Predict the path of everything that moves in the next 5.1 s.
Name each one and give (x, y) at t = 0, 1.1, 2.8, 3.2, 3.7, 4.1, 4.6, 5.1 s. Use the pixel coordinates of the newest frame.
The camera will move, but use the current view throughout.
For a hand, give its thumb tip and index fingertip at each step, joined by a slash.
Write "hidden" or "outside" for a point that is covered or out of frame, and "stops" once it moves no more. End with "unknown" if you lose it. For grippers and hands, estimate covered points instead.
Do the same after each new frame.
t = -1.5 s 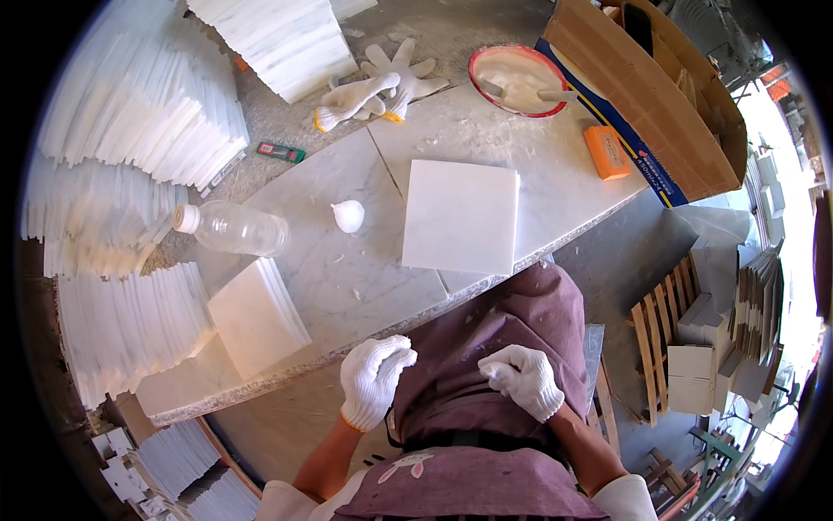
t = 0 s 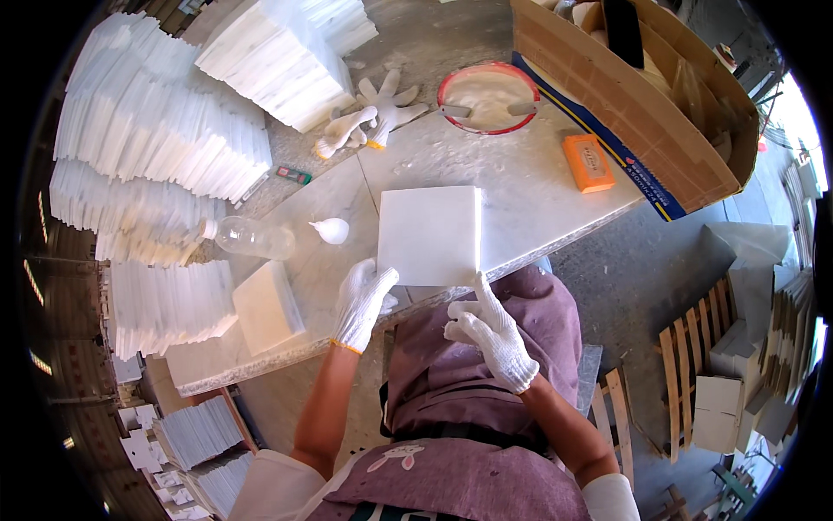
white square marble tile: (428, 236) (392, 273) hidden hidden hidden hidden hidden hidden
left hand: (395, 269)/(384, 263) (366, 330)/(371, 343) (246, 334)/(236, 329) (458, 266)/(449, 221) (520, 372)/(535, 329) (496, 348)/(499, 316) (451, 311)/(448, 289) (453, 309)/(451, 289)
right hand: (465, 315)/(478, 273) (533, 293)/(520, 268) (465, 349)/(461, 337) (497, 346)/(495, 331) (538, 330)/(528, 329) (503, 322)/(499, 305) (463, 247)/(459, 199) (484, 304)/(484, 271)

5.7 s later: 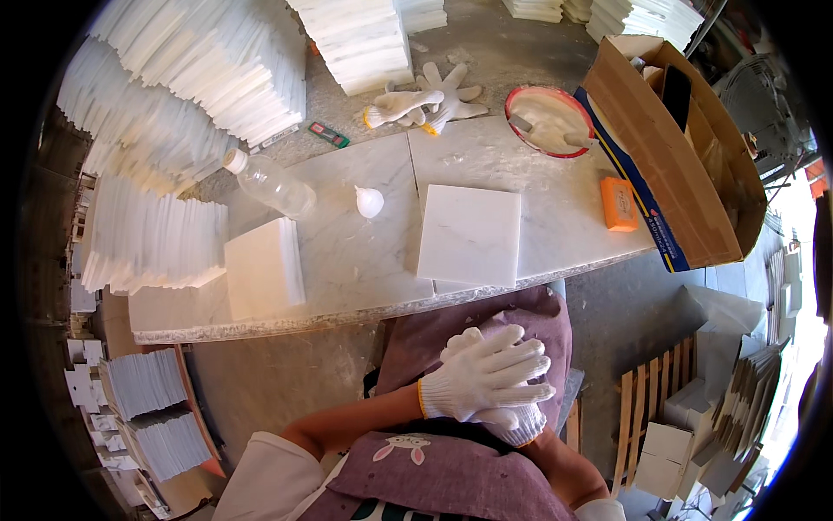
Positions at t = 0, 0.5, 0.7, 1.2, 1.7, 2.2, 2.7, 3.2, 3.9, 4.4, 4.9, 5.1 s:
flat metal scraper blade: (581, 141) (581, 141) (581, 141) (581, 141) (582, 141) (559, 145) (557, 150) (563, 152) (498, 252) (528, 259) (515, 303) (520, 294)
small white squeeze bottle: (370, 202) (370, 202) (370, 202) (370, 202) (370, 202) (370, 202) (370, 202) (370, 202) (370, 202) (370, 202) (368, 202) (372, 222)
left hand: (533, 416)/(543, 382) (431, 352)/(446, 334) (456, 374)/(459, 364) (450, 348)/(462, 322) (474, 337)/(474, 318) (475, 334)/(474, 316) (476, 333)/(474, 316) (477, 333)/(475, 316) (476, 330)/(474, 317) (414, 309)/(400, 287) (381, 209)/(361, 193) (390, 232)/(379, 217)
right hand: (469, 379)/(468, 348) (476, 376)/(465, 371) (537, 318)/(527, 319) (593, 146)/(600, 122) (600, 145)/(595, 142) (582, 150)/(577, 147) (579, 153)/(573, 152) (585, 159)/(579, 155) (526, 259)/(521, 248) (540, 292)/(533, 271) (517, 327)/(501, 325) (517, 321)/(506, 313)

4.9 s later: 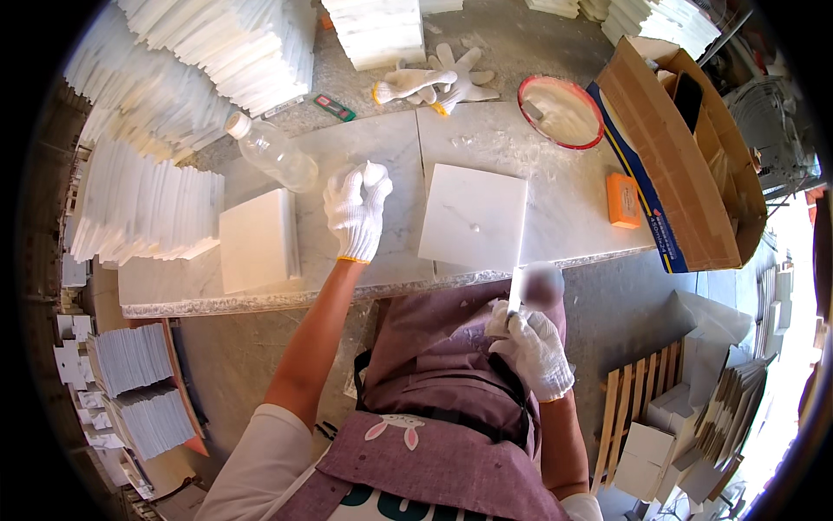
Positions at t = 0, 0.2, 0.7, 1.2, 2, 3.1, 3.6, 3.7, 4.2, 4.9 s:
flat metal scraper blade: (517, 290) (522, 282) (496, 260) (500, 273) (490, 254) (488, 230) (479, 223) (478, 228) (481, 230) (482, 249)
small white squeeze bottle: (374, 177) (377, 198) (421, 250) (368, 207) (433, 254) (439, 259) stops
left hand: (386, 186)/(366, 168) (393, 210)/(383, 194) (432, 259)/(427, 240) (377, 216)/(369, 202) (446, 266)/(442, 245) (451, 269)/(444, 246) stops
right hand: (517, 315)/(501, 312) (518, 309)/(506, 300) (509, 285)/(508, 257) (507, 293)/(508, 268) (499, 277)/(500, 250) (495, 255)/(492, 229) (493, 257)/(489, 229) (489, 262)/(487, 236) (494, 264)/(488, 234) (496, 279)/(489, 252)

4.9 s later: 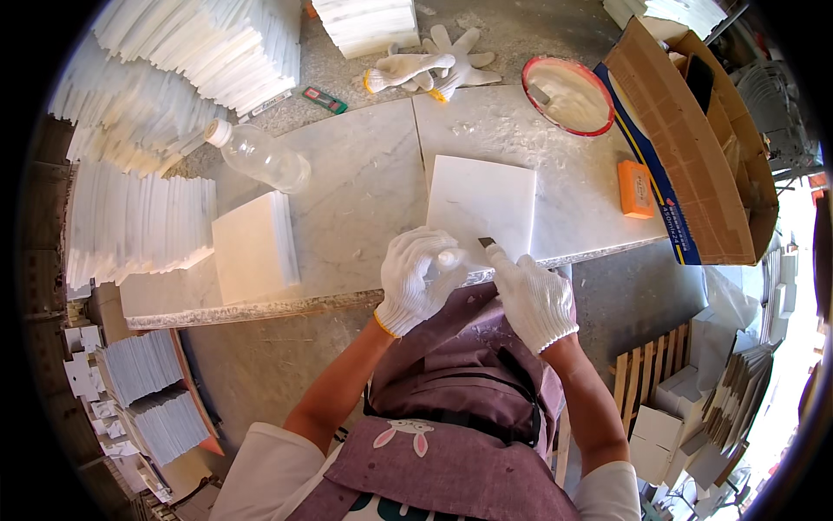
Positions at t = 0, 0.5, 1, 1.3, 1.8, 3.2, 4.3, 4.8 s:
flat metal scraper blade: (488, 244) (490, 231) (503, 280) (504, 286) (489, 281) (508, 289) (498, 301) (497, 300)
small white squeeze bottle: (448, 258) (451, 259) (451, 246) (422, 247) (215, 232) (390, 246) (451, 219) (450, 219)
left hand: (458, 266)/(452, 246) (465, 264)/(455, 246) (464, 257)/(451, 239) (432, 262)/(419, 241) (220, 231)/(215, 223) (404, 263)/(396, 238) (429, 229)/(443, 205) (429, 229)/(445, 206)
right hand: (504, 276)/(496, 246) (507, 263)/(500, 236) (514, 310)/(508, 279) (515, 319)/(512, 286) (498, 312)/(497, 279) (511, 318)/(513, 284) (501, 332)/(505, 301) (500, 333)/(506, 302)

